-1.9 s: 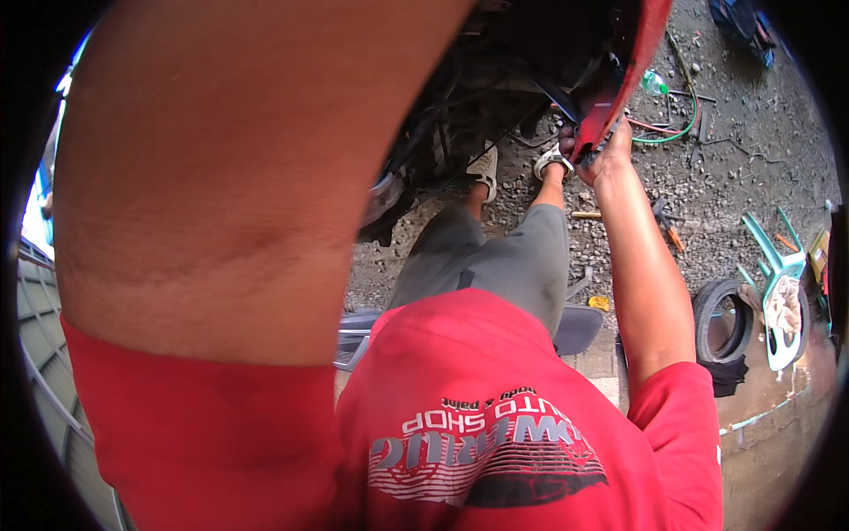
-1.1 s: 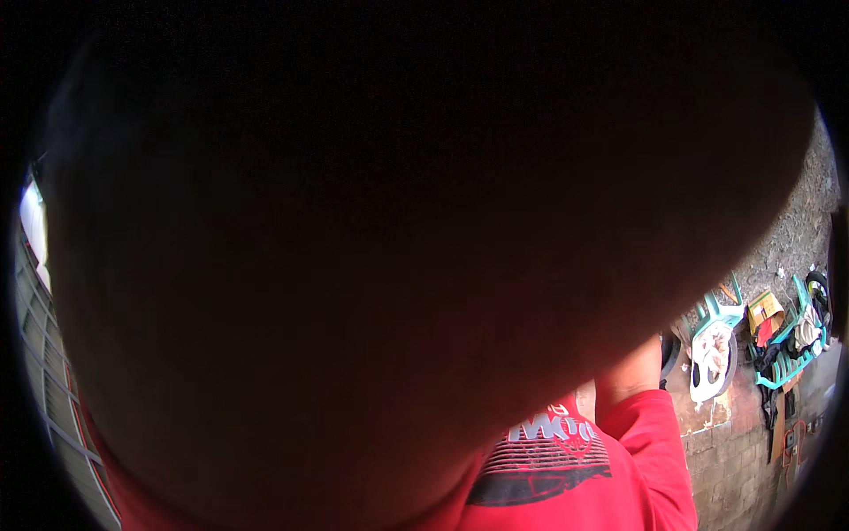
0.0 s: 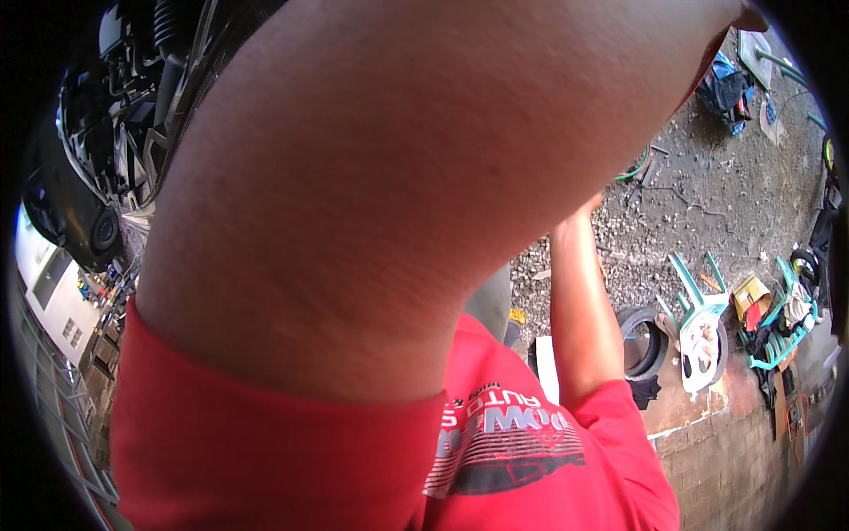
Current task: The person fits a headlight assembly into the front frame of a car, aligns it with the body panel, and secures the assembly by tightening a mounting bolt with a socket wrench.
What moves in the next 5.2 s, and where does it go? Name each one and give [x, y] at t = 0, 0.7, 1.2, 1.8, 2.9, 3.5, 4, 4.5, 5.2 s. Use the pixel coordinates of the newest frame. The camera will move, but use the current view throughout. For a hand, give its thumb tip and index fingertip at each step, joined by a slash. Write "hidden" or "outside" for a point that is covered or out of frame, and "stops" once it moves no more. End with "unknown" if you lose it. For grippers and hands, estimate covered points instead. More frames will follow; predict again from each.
right hand: [596, 162]/[580, 153] [577, 132]/[570, 139] [595, 150]/[609, 152] [570, 146]/[541, 125] [575, 102]/[540, 89] [565, 97]/[538, 87] [563, 104]/[539, 97] [568, 120]/[533, 106] [525, 191]/[500, 186]

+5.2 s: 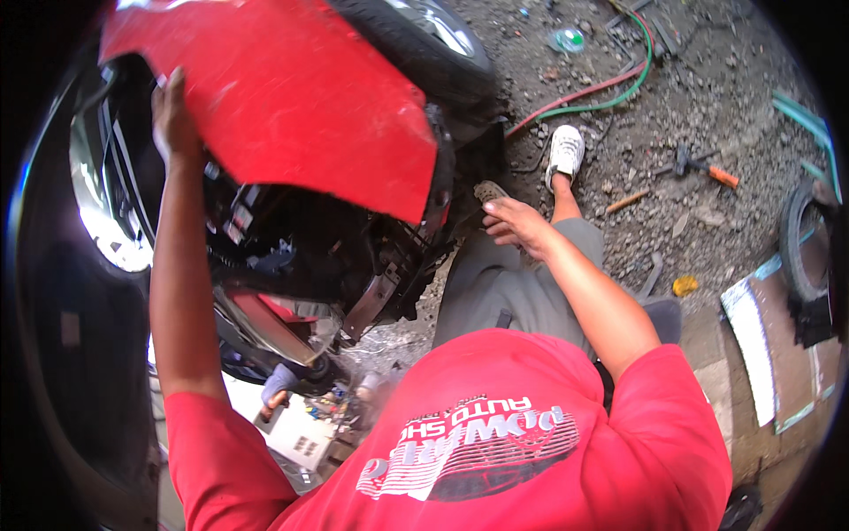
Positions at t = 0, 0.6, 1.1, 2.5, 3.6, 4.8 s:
car headlight assembly: [272, 325] [272, 325] [272, 325] [294, 303] [284, 307] [284, 307]
left hand: [180, 79]/[172, 65] [369, 383]/[326, 347] [287, 357]/[286, 349] [281, 328]/[286, 311] [195, 368]/[191, 359] unknown
right hand: [488, 204]/[485, 209] [606, 227]/[609, 227] [441, 257]/[452, 245] [261, 277]/[284, 229] [338, 433]/[306, 402] [722, 338]/[733, 297]

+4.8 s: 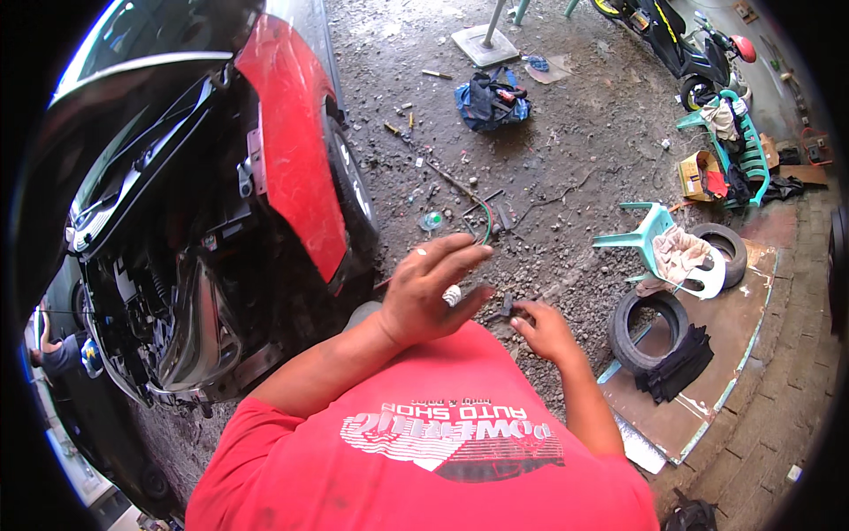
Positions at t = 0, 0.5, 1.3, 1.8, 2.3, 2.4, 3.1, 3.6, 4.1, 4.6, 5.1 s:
small metal bolt: hidden hidden hidden hidden [493, 140] [503, 139] [368, 293] [357, 397] [355, 371] [331, 319] [273, 316]
left hand: [479, 284]/[484, 248] [434, 158]/[430, 140] [423, 222]/[390, 197] [416, 227]/[380, 200] [476, 174]/[458, 166] [497, 159]/[485, 150] [368, 306]/[356, 297] [361, 403]/[349, 397] [363, 381]/[350, 372] [337, 330]/[322, 327] [276, 327]/[267, 322]
right hand: [512, 323]/[514, 305] [522, 241]/[524, 230] [476, 177]/[479, 176] [462, 171]/[464, 171] [494, 145]/[493, 135] [505, 145]/[505, 133] [384, 304]/[369, 283] [368, 401]/[357, 391] [365, 373]/[354, 362] [338, 319]/[336, 312] [279, 313]/[277, 307]

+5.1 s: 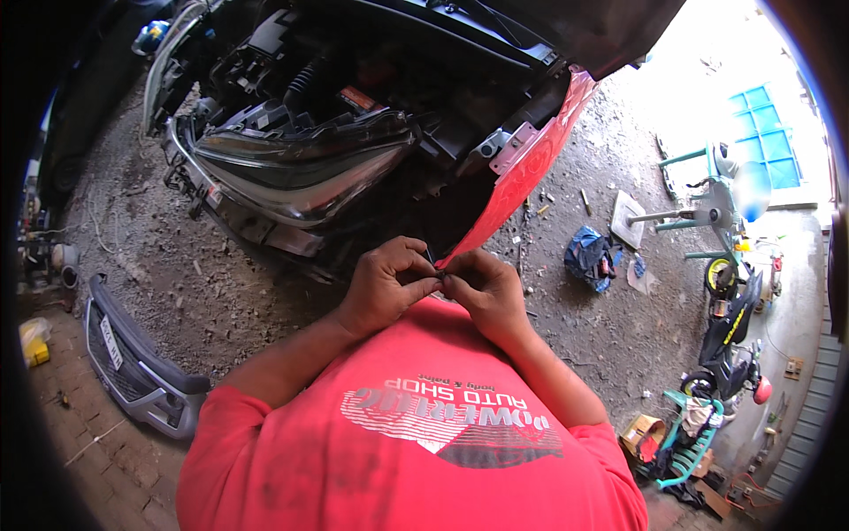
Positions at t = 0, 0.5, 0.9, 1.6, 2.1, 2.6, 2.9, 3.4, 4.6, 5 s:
small metal bolt: [440, 275] [414, 252] [418, 243] [441, 238] [444, 231] [512, 171] [510, 177] [507, 173] hidden hidden
left hand: [434, 285]/[430, 273] [406, 255]/[408, 249] [408, 245]/[415, 238] [432, 244]/[437, 238] [436, 230]/[440, 226] [405, 235]/[404, 222] [391, 235]/[392, 226] [393, 235]/[395, 230] [353, 232]/[355, 226] [322, 227]/[327, 219]
right hand: [448, 279]/[450, 273] [417, 259]/[422, 251] [421, 251]/[426, 244] [442, 246]/[449, 240] [450, 236]/[454, 227] [508, 171]/[511, 168] [510, 172]/[511, 170] [508, 170]/[508, 169] [501, 170]/[511, 165] [505, 155]/[514, 163]

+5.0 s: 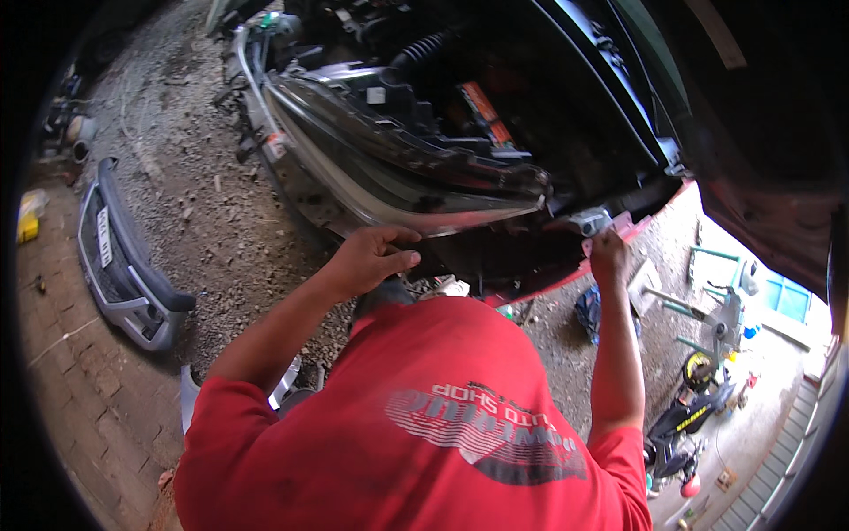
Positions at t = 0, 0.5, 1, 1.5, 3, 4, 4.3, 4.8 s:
car headlight assembly: [398, 166] [398, 166] [398, 166] [398, 166] [423, 256] [424, 287] stops
small metal bolt: hidden [514, 276] [488, 292] [484, 300] hidden hidden hidden hidden
left hand: [414, 257]/[414, 240] [452, 265]/[458, 246] [480, 298]/[478, 289] [471, 304]/[475, 295] [272, 143]/[274, 147] [300, 235]/[317, 248] [295, 242]/[314, 246] [278, 241]/[296, 244]
right hand: [595, 232]/[598, 240] [515, 283]/[523, 276] [495, 301]/[499, 293] [488, 307]/[494, 299] [594, 262]/[577, 253] [542, 271]/[544, 282] [538, 264]/[550, 273] [537, 266]/[548, 275]

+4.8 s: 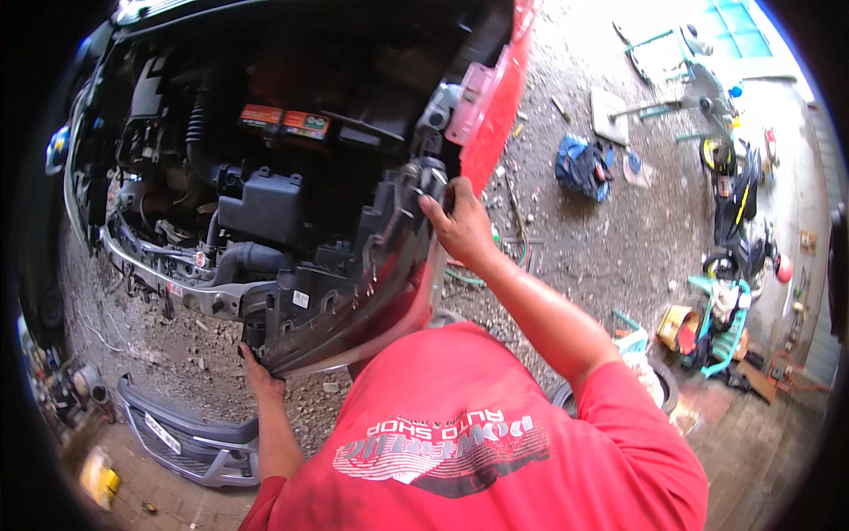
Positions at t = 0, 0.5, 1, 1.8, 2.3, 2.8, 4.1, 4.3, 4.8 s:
car headlight assembly: [361, 285] [348, 281] [355, 268] [358, 266] [357, 277] [357, 276] [359, 264] [349, 263] [357, 257]
left hand: [239, 345]/[258, 333] [198, 339]/[214, 329] [210, 316]/[227, 309] [215, 318]/[232, 312] [216, 337]/[231, 328] [214, 328]/[229, 320] [214, 313]/[230, 315] [214, 313]/[231, 314] [220, 313]/[240, 318]
right hand: [422, 200]/[451, 194] [411, 212]/[439, 203] [426, 196]/[454, 189] [432, 200]/[460, 195] [430, 209]/[456, 201] [430, 209]/[456, 203] [441, 189]/[465, 186] [473, 169]/[478, 160] [465, 132]/[460, 124]

